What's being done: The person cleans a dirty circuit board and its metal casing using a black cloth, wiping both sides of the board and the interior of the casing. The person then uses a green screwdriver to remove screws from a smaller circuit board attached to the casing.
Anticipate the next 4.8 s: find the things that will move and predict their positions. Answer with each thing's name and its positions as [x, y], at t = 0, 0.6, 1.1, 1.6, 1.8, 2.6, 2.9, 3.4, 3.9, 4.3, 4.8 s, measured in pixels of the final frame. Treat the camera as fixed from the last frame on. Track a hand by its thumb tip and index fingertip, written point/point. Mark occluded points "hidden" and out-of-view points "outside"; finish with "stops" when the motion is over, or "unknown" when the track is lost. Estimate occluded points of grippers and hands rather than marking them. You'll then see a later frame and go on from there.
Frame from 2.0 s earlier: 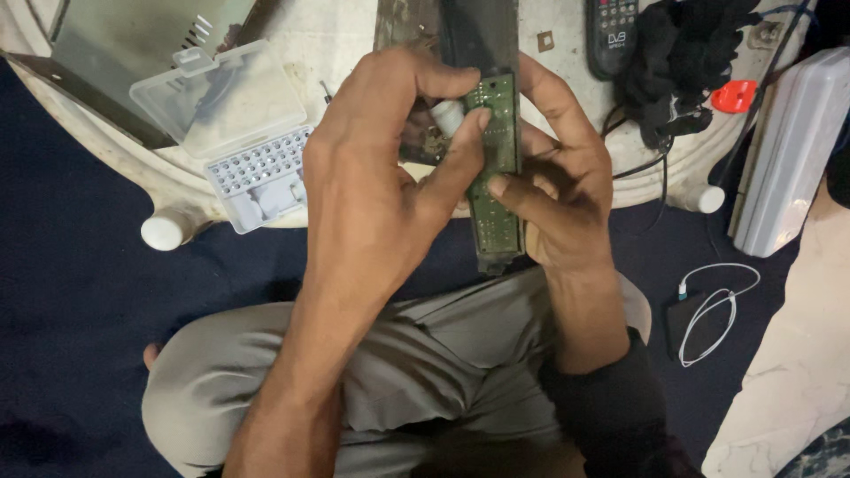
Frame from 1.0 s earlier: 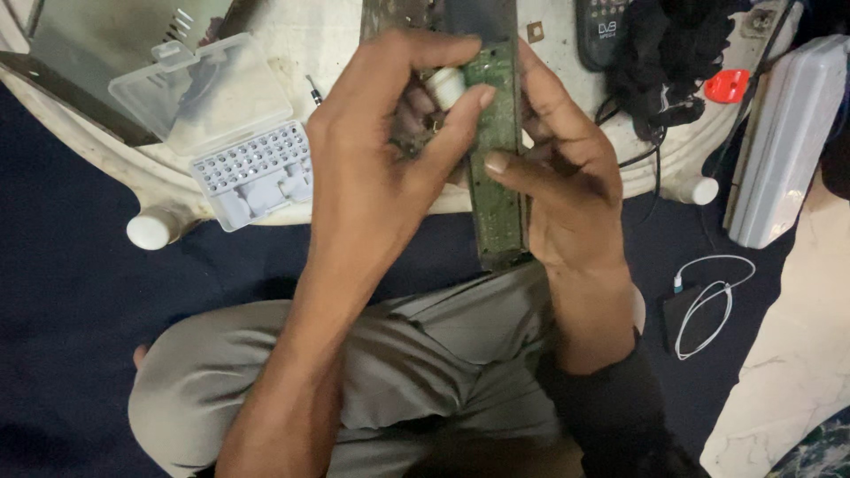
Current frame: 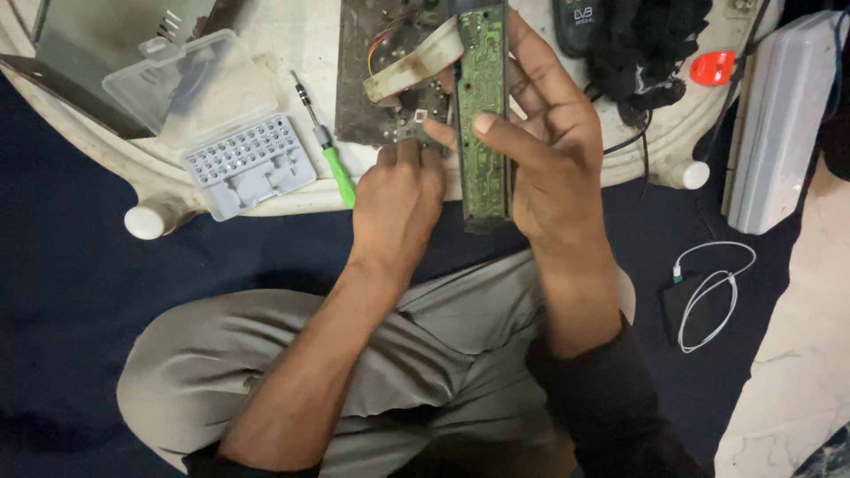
black plastic panel with green circuit board: [482, 35] [511, 11] [506, 14] [493, 22] [487, 23] [508, 28] [498, 35] [493, 37] [488, 26] stops
left hand: [421, 178]/[420, 173] [432, 154]/[414, 141] [450, 133]/[438, 96] [454, 102]/[455, 68] [452, 116]/[469, 77] [464, 95]/[428, 57] [464, 96]/[429, 62] [455, 104]/[415, 25] [463, 105]/[452, 69] [466, 108]/[464, 70] [464, 109]/[468, 68]
right hand: [480, 122]/[497, 15] [495, 102]/outside [483, 106]/[524, 8] [469, 121]/[520, 16] [466, 125]/[521, 12] [486, 123]/[545, 5] [478, 121]/[541, 9] [474, 129]/[531, 17] [473, 124]/[518, 2] stops

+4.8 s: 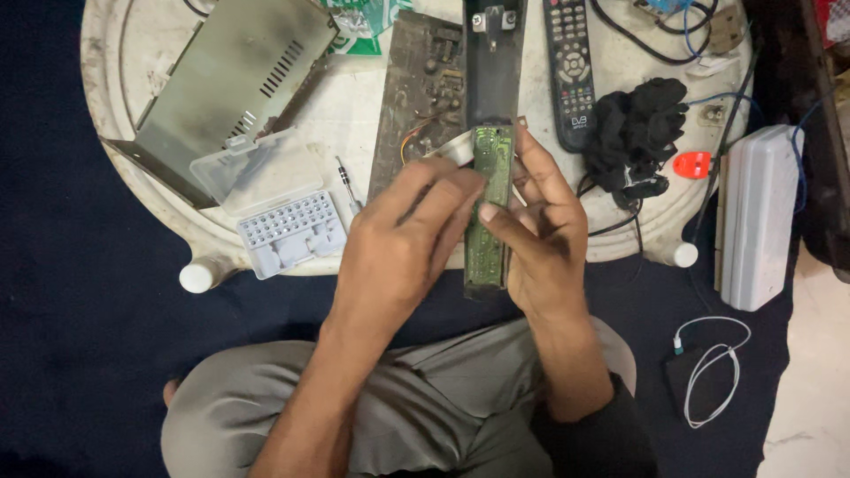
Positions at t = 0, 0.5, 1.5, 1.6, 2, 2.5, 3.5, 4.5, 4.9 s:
black plastic panel with green circuit board: [493, 143] [495, 141] [491, 138] [493, 137] [493, 136] [489, 135] [483, 136] [472, 143] [467, 147]
left hand: [472, 207]/[475, 179] [476, 207]/[474, 178] [476, 202]/[471, 174] [473, 203]/[473, 173] [477, 192]/[466, 174] [473, 195]/[466, 176] [470, 196]/[459, 176] [413, 238]/[383, 222] [389, 255]/[376, 228]
right hand: [482, 212]/[513, 128] [481, 212]/[528, 129] [480, 210]/[525, 139] [481, 208]/[525, 137] [481, 209]/[525, 135] [485, 207]/[519, 132] [489, 206]/[513, 135] [474, 203]/[496, 128] [471, 207]/[493, 131]

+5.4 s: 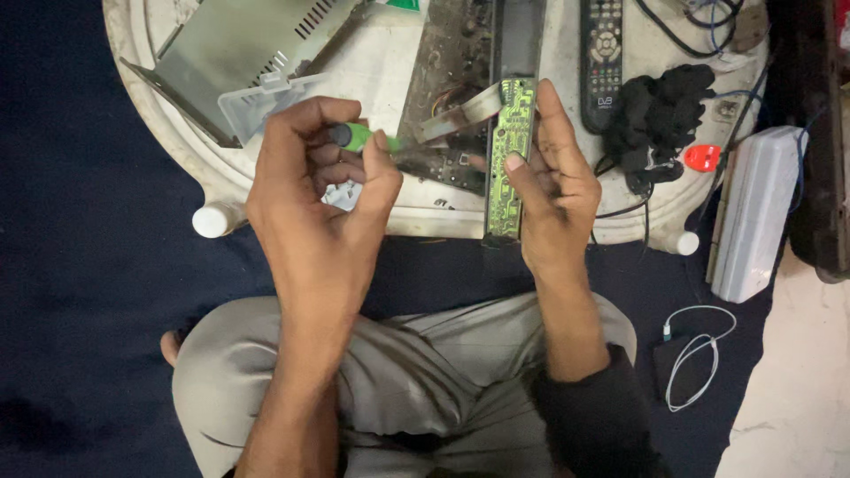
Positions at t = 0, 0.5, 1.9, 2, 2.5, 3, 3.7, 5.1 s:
black plastic panel with green circuit board: [517, 94] [522, 88] [525, 85] [528, 84] [552, 80] [556, 75] [553, 76] [527, 84]
green-handled screwdriver: [388, 143] [426, 126] [427, 129] [429, 129] [457, 126] [454, 146] [446, 150] [441, 169]
left hand: [386, 144]/[349, 117] [401, 136]/[372, 103] [394, 131]/[348, 117] [398, 133]/[351, 114] [437, 165]/[419, 104] [449, 165]/[424, 140] [447, 165]/[434, 143] [451, 178]/[439, 150]
right hand: [505, 161]/[541, 87] [510, 156]/[547, 84] [514, 149]/[555, 86] [515, 153]/[559, 88] [529, 145]/[582, 86] [536, 144]/[583, 87] [538, 145]/[583, 89] [518, 149]/[558, 85]

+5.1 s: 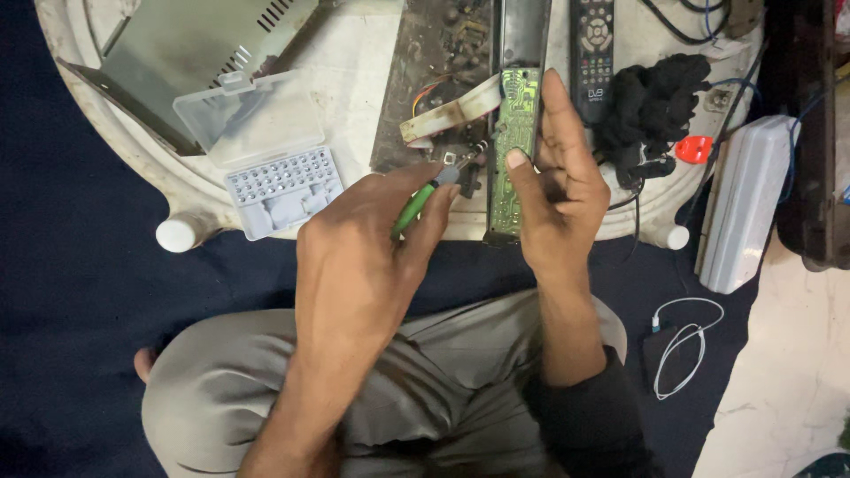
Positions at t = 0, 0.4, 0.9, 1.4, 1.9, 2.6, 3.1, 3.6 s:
black plastic panel with green circuit board: [521, 86] [518, 84] [520, 86] [511, 90] [518, 89] [528, 88] [540, 85] [541, 88]
green-handled screwdriver: [433, 187] [433, 184] [431, 186] [423, 188] [446, 170] [450, 172] [440, 187] [438, 189]
left hand: [444, 196]/[430, 165] [445, 193]/[428, 165] [444, 196]/[426, 167] [435, 190]/[425, 176] [449, 213]/[449, 164] [446, 204]/[456, 157] [445, 200]/[434, 171] [446, 197]/[430, 176]
right hand: [511, 156]/[553, 87] [507, 154]/[550, 90] [509, 154]/[553, 86] [506, 157]/[544, 100] [508, 157]/[553, 101] [517, 160]/[565, 100] [523, 156]/[576, 100] [523, 158]/[578, 98]

